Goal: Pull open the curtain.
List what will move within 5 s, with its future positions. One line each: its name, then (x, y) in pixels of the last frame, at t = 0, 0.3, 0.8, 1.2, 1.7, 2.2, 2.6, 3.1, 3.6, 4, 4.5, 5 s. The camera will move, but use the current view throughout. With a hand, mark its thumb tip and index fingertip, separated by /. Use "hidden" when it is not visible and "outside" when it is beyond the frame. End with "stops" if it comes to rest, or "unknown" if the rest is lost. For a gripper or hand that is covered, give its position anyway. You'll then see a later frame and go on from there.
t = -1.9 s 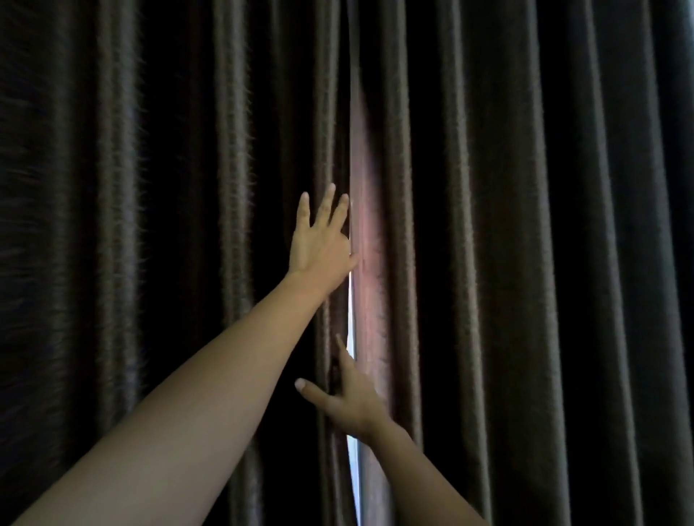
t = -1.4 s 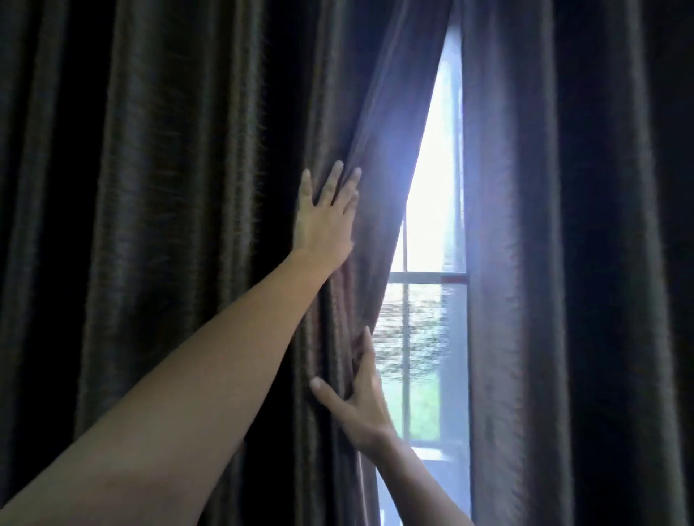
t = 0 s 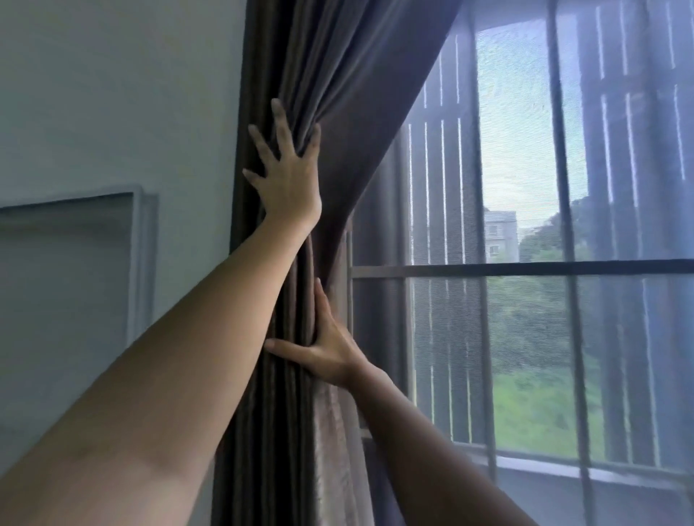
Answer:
dark brown curtain panel: (309, 217) (267, 217) (224, 222) (256, 243) (353, 243) hidden hidden hidden hidden hidden hidden hidden
left hand: (290, 192)/(308, 120) (265, 195)/(281, 130) (205, 191)/(228, 118) (267, 215)/(275, 150) (551, 157)/(510, 115) outside outside outside outside outside unknown
right hand: (257, 346)/(311, 276) (224, 350)/(287, 277) (170, 348)/(237, 284) (211, 377)/(268, 301) (537, 375)/(564, 318) outside outside outside unknown

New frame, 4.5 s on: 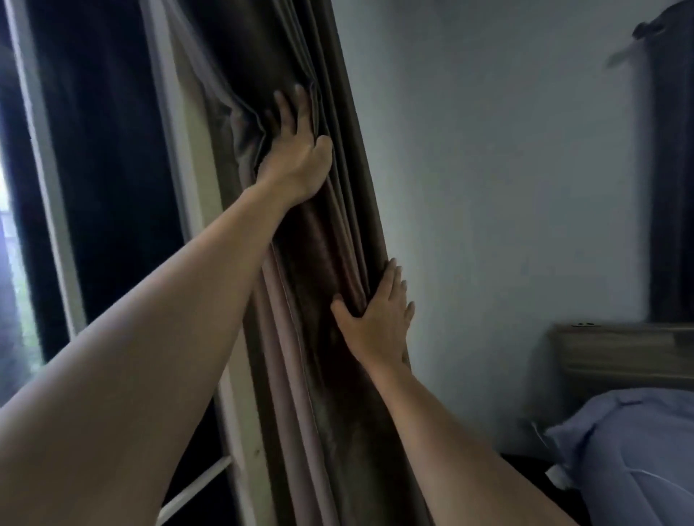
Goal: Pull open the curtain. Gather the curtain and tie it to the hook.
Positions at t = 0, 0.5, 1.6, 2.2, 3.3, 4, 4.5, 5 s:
dark brown curtain panel: (325, 239) (353, 240) (380, 346) (339, 433) (376, 474) (346, 457) (359, 474) (388, 503)
left hand: (320, 135)/(295, 82) (345, 157)/(328, 115) (311, 423)/(258, 357) outside outside outside outside/(267, 517) outside
right hand: (336, 293)/(394, 255) (355, 279)/(400, 248) (341, 469)/(340, 415) outside outside outside outside outside

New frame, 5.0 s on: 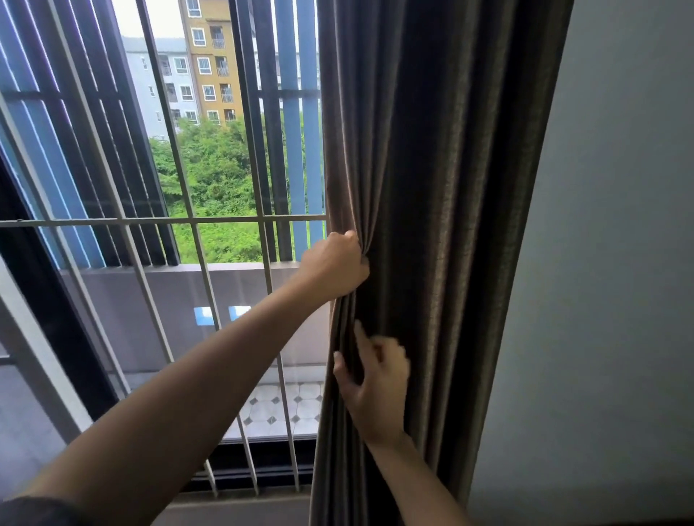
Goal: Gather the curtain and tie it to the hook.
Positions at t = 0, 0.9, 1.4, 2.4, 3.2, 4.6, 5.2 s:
dark brown curtain panel: (423, 260) (425, 264) (422, 264) (431, 268) (394, 261) (373, 233) (376, 261)
left hand: (360, 254)/(348, 250) (366, 262)/(367, 228) (367, 268)/(361, 225) (409, 272)/(388, 232) (374, 266)/(370, 223) (345, 280)/(340, 274) (346, 260)/(359, 239)
right hand: (343, 353)/(359, 328) (360, 365)/(359, 331) (375, 334)/(374, 300) (357, 360)/(357, 326) (413, 334)/(405, 295) (375, 278)/(370, 265) (368, 291)/(383, 279)

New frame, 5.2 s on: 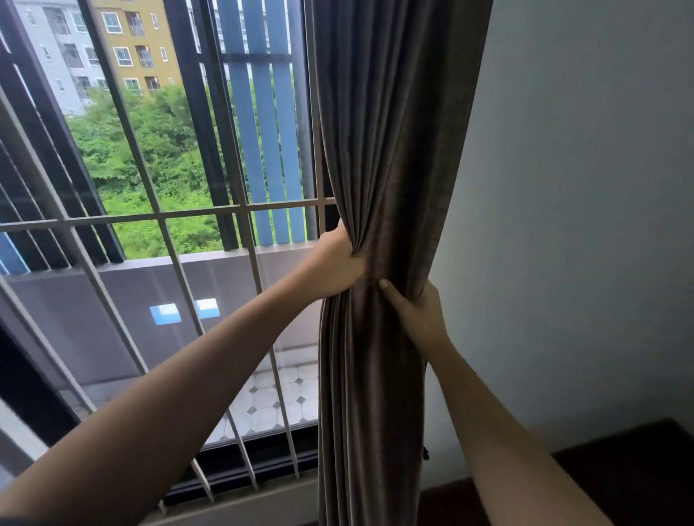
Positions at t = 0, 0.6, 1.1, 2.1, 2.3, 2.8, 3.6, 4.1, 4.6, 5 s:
dark brown curtain panel: (388, 249) (409, 245) (411, 245) (393, 254) (394, 258) (384, 279) (392, 277) (393, 286) (397, 281) (391, 277)
brown fabric tieback strap: (425, 453) (425, 453) (425, 453) (425, 453) (425, 453) (425, 453) (429, 387) (456, 430) (369, 382) (365, 351)
left hand: (360, 252)/(368, 227) (413, 258)/(394, 217) (432, 264)/(383, 216) (408, 251)/(386, 235) (403, 250)/(388, 235) (383, 256)/(380, 239) (391, 256)/(387, 240) (394, 255)/(388, 241) (399, 256)/(394, 237) (393, 256)/(387, 234)
right hand: (381, 282)/(391, 267) (355, 358)/(385, 324) (366, 354)/(380, 332) (373, 352)/(380, 327) (373, 350)/(382, 323) (399, 359)/(406, 332) (424, 370)/(435, 352) (437, 413)/(434, 399) (356, 373)/(369, 375) (356, 338)/(382, 337)

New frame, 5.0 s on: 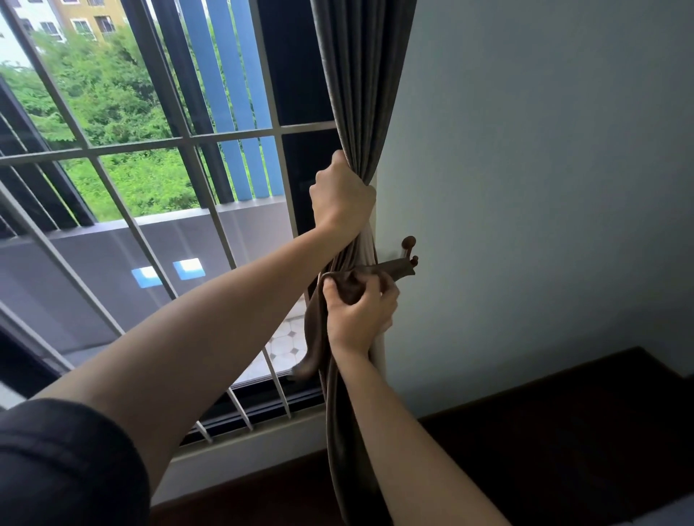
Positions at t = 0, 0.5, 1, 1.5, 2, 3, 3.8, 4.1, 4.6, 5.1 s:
dark brown curtain panel: (358, 212) (356, 207) (352, 210) (357, 219) (360, 216) (360, 218) (363, 219) (359, 219) (350, 211) (338, 211)
brown fabric tieback strap: (331, 289) (311, 295) (316, 293) (333, 289) (349, 295) (332, 286) (358, 294) (361, 289) (352, 284) (354, 282)
left hand: (358, 187)/(351, 164) (365, 187)/(355, 166) (359, 186)/(348, 169) (384, 180)/(360, 168) (341, 308)/(339, 295) (304, 272)/(295, 274) (353, 320)/(367, 287) (384, 306)/(369, 279) (375, 289)/(363, 279) (364, 292)/(354, 282)
right hand: (325, 278)/(353, 277) (317, 256)/(378, 241) (313, 266)/(371, 233) (342, 257)/(359, 255) (348, 262)/(365, 258) (347, 268)/(368, 262) (352, 272)/(368, 266) (340, 249)/(346, 246) (333, 250)/(335, 250) (373, 296)/(366, 292)

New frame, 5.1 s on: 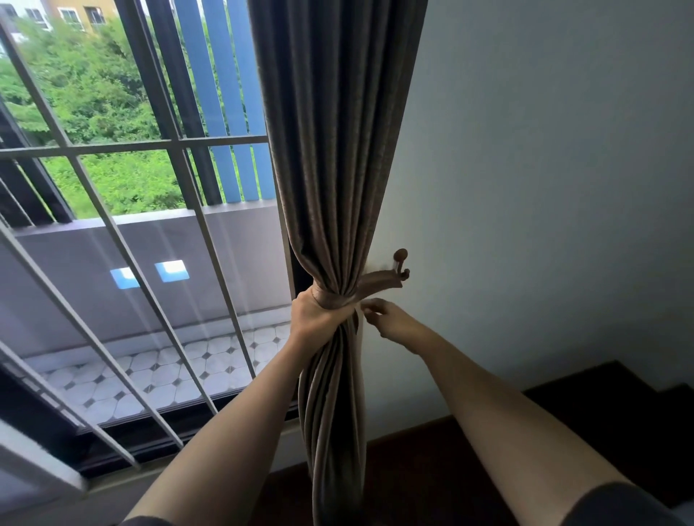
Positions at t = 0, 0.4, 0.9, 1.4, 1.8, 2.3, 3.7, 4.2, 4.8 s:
dark brown curtain panel: (331, 222) (329, 224) (334, 226) (356, 228) (349, 233) (328, 226) (370, 234) (420, 235) (504, 213)
brown fabric tieback strap: (345, 296) (337, 298) (364, 301) (370, 311) (357, 312) (341, 308) (352, 335) (381, 338) (429, 292)
left hand: (354, 306)/(344, 295) (349, 308)/(341, 295) (355, 305)/(344, 292) (368, 328)/(356, 297) (382, 363)/(351, 347) (324, 323)/(317, 337) (349, 333)/(332, 331) (379, 322)/(380, 322) (387, 292)/(391, 285)
right hand: (363, 310)/(356, 305) (350, 310)/(343, 296) (368, 312)/(363, 313) (383, 316)/(373, 317) (367, 311)/(364, 313) (364, 320)/(357, 314) (363, 322)/(373, 310) (397, 311)/(421, 296) (464, 273)/(486, 276)

